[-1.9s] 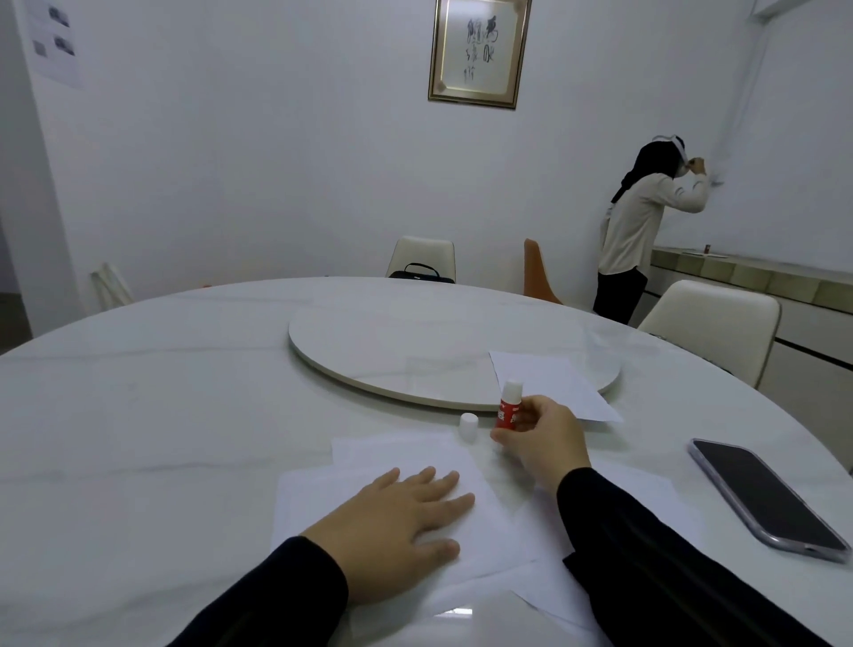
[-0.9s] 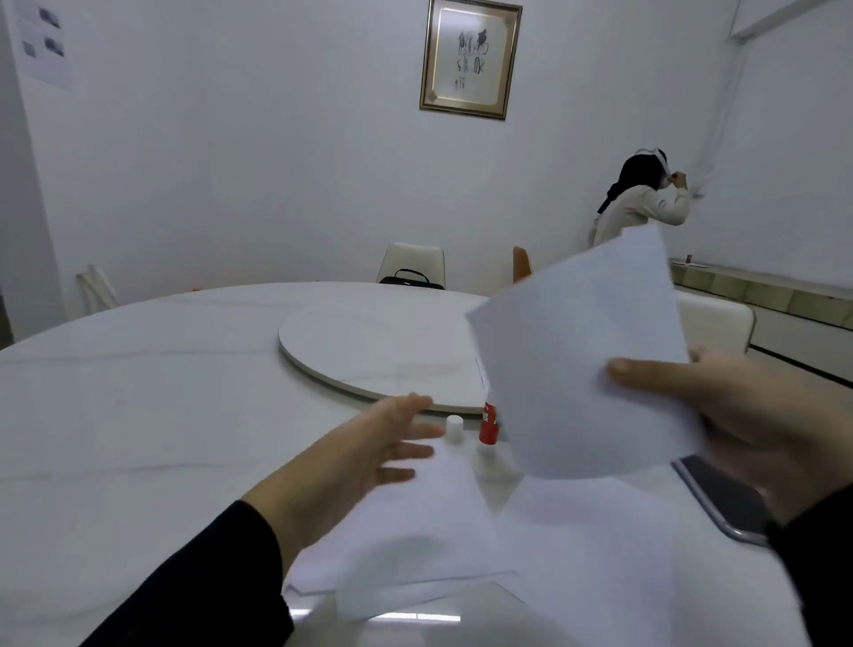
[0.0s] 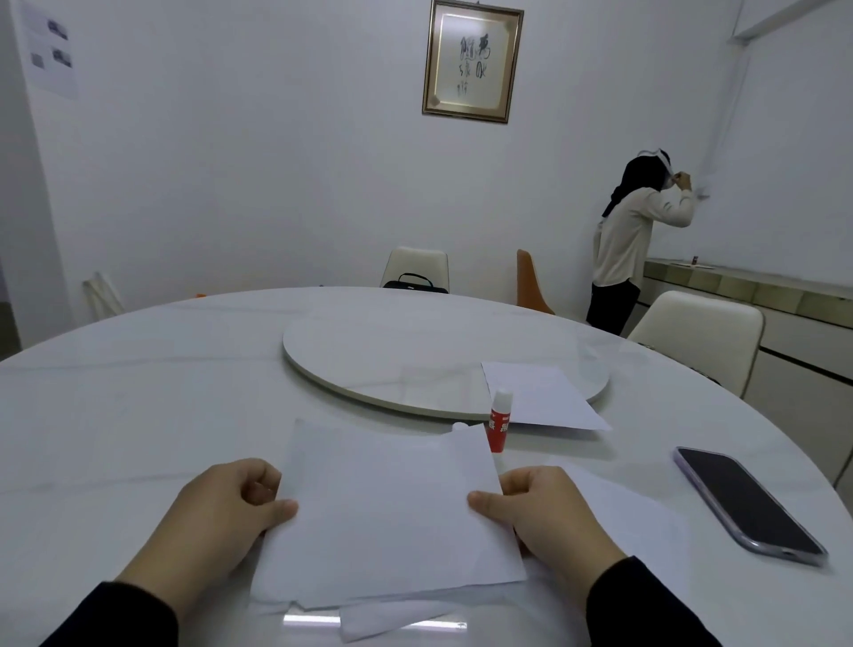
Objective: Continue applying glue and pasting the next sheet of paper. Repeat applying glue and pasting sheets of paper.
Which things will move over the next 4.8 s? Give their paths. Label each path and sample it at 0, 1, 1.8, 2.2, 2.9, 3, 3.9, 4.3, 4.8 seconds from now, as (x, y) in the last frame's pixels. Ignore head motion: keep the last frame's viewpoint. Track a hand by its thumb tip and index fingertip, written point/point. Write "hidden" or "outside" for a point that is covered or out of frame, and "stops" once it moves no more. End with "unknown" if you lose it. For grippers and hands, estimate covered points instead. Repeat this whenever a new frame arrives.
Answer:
white paper sheet: hidden hidden hidden hidden hidden hidden (416, 477) (592, 322) hidden
white paper sheet: (386, 510) (389, 525) (391, 530) (386, 528) (388, 526) (387, 527) (411, 471) (590, 319) (526, 393)
left hand: (295, 507)/(278, 511) (294, 525)/(282, 526) (371, 494)/(371, 447) (353, 492)/(334, 446) (336, 495)/(313, 446) (335, 495)/(312, 445) (242, 440)/(238, 415) (387, 499)/(380, 446) (381, 497)/(378, 450)
right hand: (467, 498)/(482, 512) (462, 513)/(482, 518) (409, 495)/(411, 453) (416, 499)/(433, 455) (426, 500)/(440, 431) (426, 502)/(435, 429) (486, 401)/(494, 424) (645, 364)/(658, 339) (557, 416)/(562, 419)

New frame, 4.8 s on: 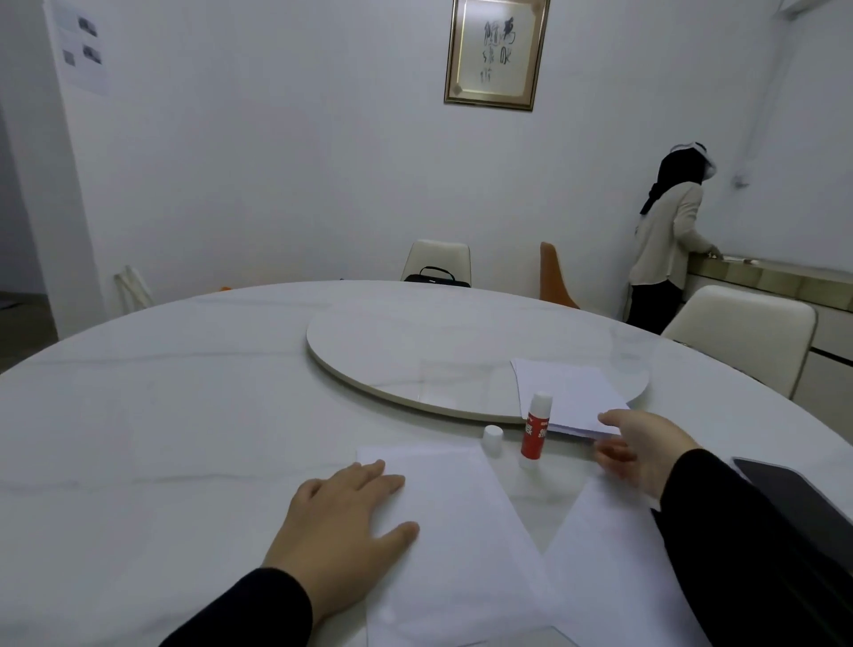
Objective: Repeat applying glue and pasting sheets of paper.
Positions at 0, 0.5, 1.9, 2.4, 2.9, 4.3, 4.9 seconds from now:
red and white glue stick: (536, 432) (540, 432) (493, 483) (598, 528) (536, 421) (579, 490) (440, 428)
white paper sheet: (566, 396) (584, 411) stops
white paper sheet: (450, 540) (450, 540) (450, 540) (429, 551) (391, 559) (381, 561) (390, 557)
left hand: (414, 507)/(408, 454) (386, 484)/(389, 439) (451, 488)/(450, 445) (451, 497)/(461, 456) (423, 503)/(448, 466) (415, 509)/(392, 482) (410, 488)/(408, 444)
right hand: (598, 421)/(603, 424) (527, 439)/(537, 433) (487, 484)/(496, 485) (589, 508)/(576, 515) (528, 416)/(526, 409) (572, 477)/(565, 473) (434, 428)/(434, 420)

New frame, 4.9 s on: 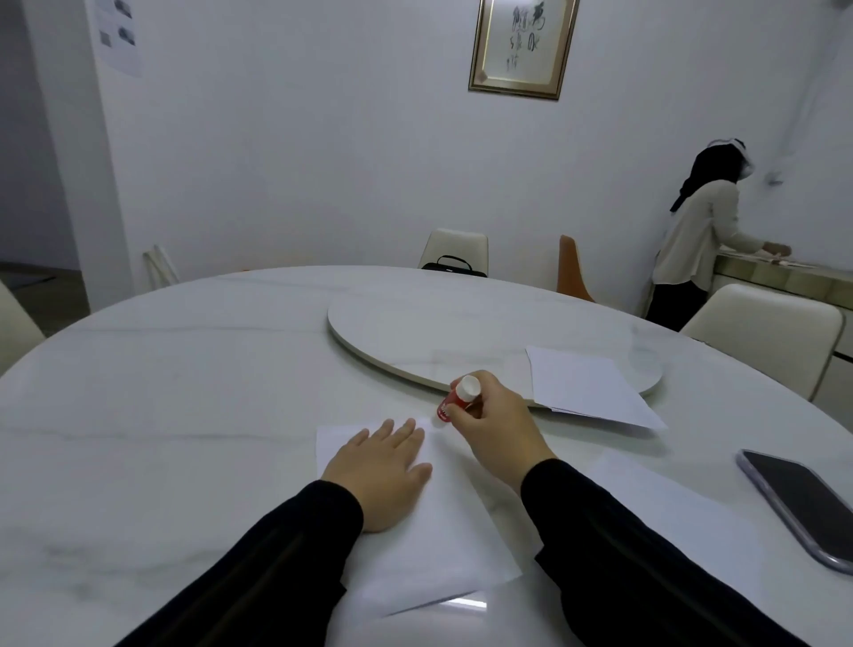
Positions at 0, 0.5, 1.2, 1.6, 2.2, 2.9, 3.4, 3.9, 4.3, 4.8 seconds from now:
red and white glue stick: (456, 402) (481, 453) (590, 444) (538, 422) (505, 439) (615, 376) (542, 409) stops
white paper sheet: (407, 514) (409, 513) (411, 526) (388, 496) (396, 496) stops
white paper sheet: (666, 527) (666, 527) (666, 527) (666, 527) (666, 527) (666, 527) (666, 527) (696, 579) (802, 446) (465, 442)
left hand: (425, 458)/(424, 418) (425, 460)/(422, 420) (433, 484)/(447, 450) (473, 483)/(459, 433) (470, 500)/(465, 441) (475, 505)/(479, 448) (472, 504)/(477, 444) (482, 501)/(485, 443) (515, 421)/(519, 417) (358, 430)/(349, 410)
right hand: (450, 403)/(450, 396) (476, 459)/(477, 449) (591, 440)/(584, 432) (526, 430)/(529, 417) (494, 445)/(496, 436) (586, 380)/(608, 364) (520, 427)/(547, 399) (670, 559)/(691, 478) (750, 408)/(692, 391) (525, 456)/(525, 464)

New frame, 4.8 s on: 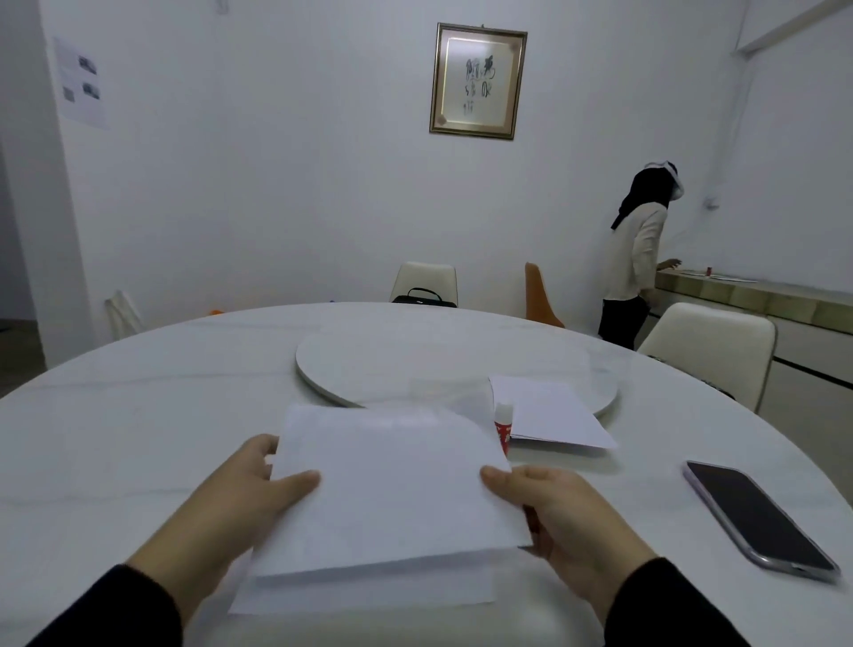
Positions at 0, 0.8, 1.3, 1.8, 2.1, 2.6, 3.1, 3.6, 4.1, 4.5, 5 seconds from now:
white paper sheet: (548, 411) (548, 411) (548, 411) (548, 411) (548, 411) (548, 411) (548, 411) (541, 407) (661, 326) (448, 384) (418, 524)
white paper sheet: (393, 483) (372, 530) (372, 536) (375, 544) (386, 544) (428, 550) (428, 550) (428, 550) (428, 550) (428, 550) hidden
white paper sheet: hidden hidden hidden hidden hidden hidden hidden (543, 410) (667, 329) (451, 381) (418, 530)
left hand: (319, 474)/(310, 455) (280, 532)/(273, 521) (279, 538)/(269, 533) (280, 526)/(267, 482) (369, 495)/(365, 454) (363, 512)/(343, 463) (338, 512)/(322, 463) (390, 501)/(376, 449) (354, 458)/(352, 429) (243, 391)/(336, 420) (332, 491)/(332, 480)
right hand: (475, 487)/(478, 494) (463, 522)/(483, 539) (462, 525)/(489, 539) (461, 523)/(481, 523) (404, 490)/(402, 454) (403, 517)/(423, 470) (478, 545)/(485, 495) (552, 431)/(558, 432) (667, 328)/(691, 320) (544, 365)/(530, 350) (498, 493)/(501, 496)

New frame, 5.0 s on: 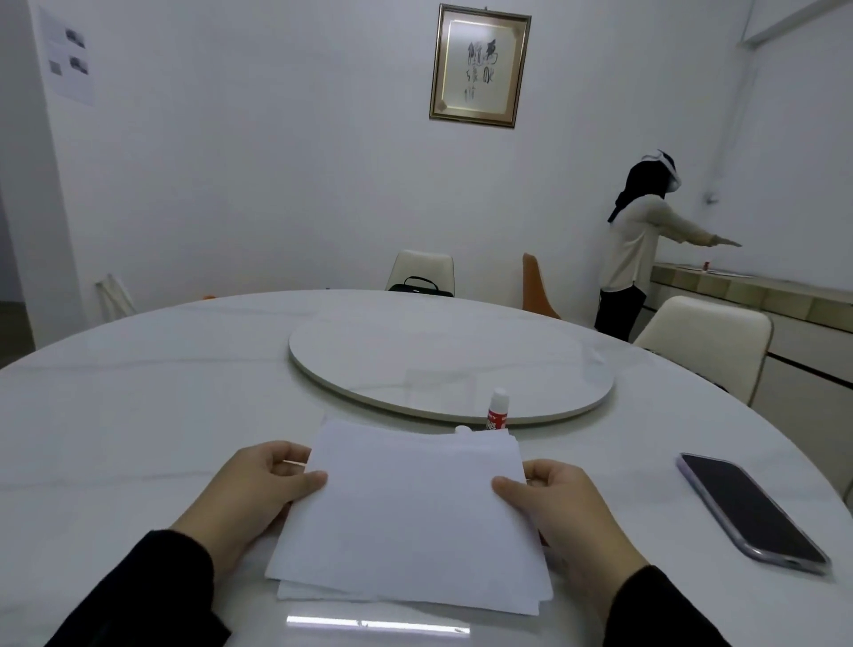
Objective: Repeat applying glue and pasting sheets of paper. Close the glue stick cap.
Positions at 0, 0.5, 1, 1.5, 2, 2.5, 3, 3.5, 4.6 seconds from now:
red and white glue stick: (497, 419) (497, 419) (497, 419) (497, 419) (496, 424) (451, 401) (430, 422) (422, 419) (426, 426)
white paper sheet: (411, 514) (419, 521) (415, 528) (416, 530) (432, 533) stops
left hand: (323, 479)/(324, 467) (328, 495)/(330, 468) (328, 496)/(332, 473) (330, 489)/(324, 466) (319, 465)/(321, 446) (429, 395)/(439, 384) (426, 417)/(438, 409) (417, 411)/(424, 401) (423, 414)/(422, 405)
right hand: (492, 483)/(495, 485) (503, 487)/(507, 475) (497, 496)/(506, 480) (501, 488)/(511, 472) (474, 434)/(504, 421) (453, 413)/(430, 411) (440, 441)/(429, 451) (421, 465)/(434, 438) (426, 468)/(417, 449)

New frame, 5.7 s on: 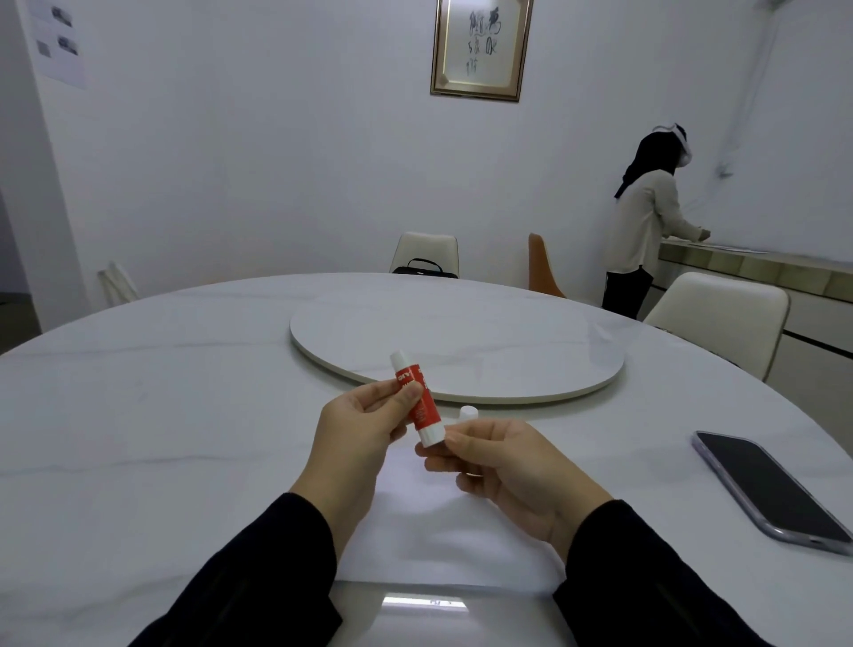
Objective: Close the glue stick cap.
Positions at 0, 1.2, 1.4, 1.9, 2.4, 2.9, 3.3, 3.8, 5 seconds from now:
red and white glue stick: (418, 399) (432, 407) (414, 399) (413, 409) (438, 421) stops
small white glue cap: (468, 414) (468, 414) (468, 404) (469, 380) (470, 354) (445, 375) stops
left hand: (416, 386)/(415, 380) (437, 396)/(428, 388) (411, 381)/(412, 380) (406, 395)/(432, 384) (434, 409)/(457, 408) stops
right hand: (441, 440)/(422, 444) (419, 456)/(448, 436) (424, 461)/(447, 407) (469, 428)/(462, 416) (474, 356)/(468, 338) (452, 372)/(443, 363) (436, 377)/(438, 360) (445, 368)/(430, 357) (439, 374)/(434, 360)

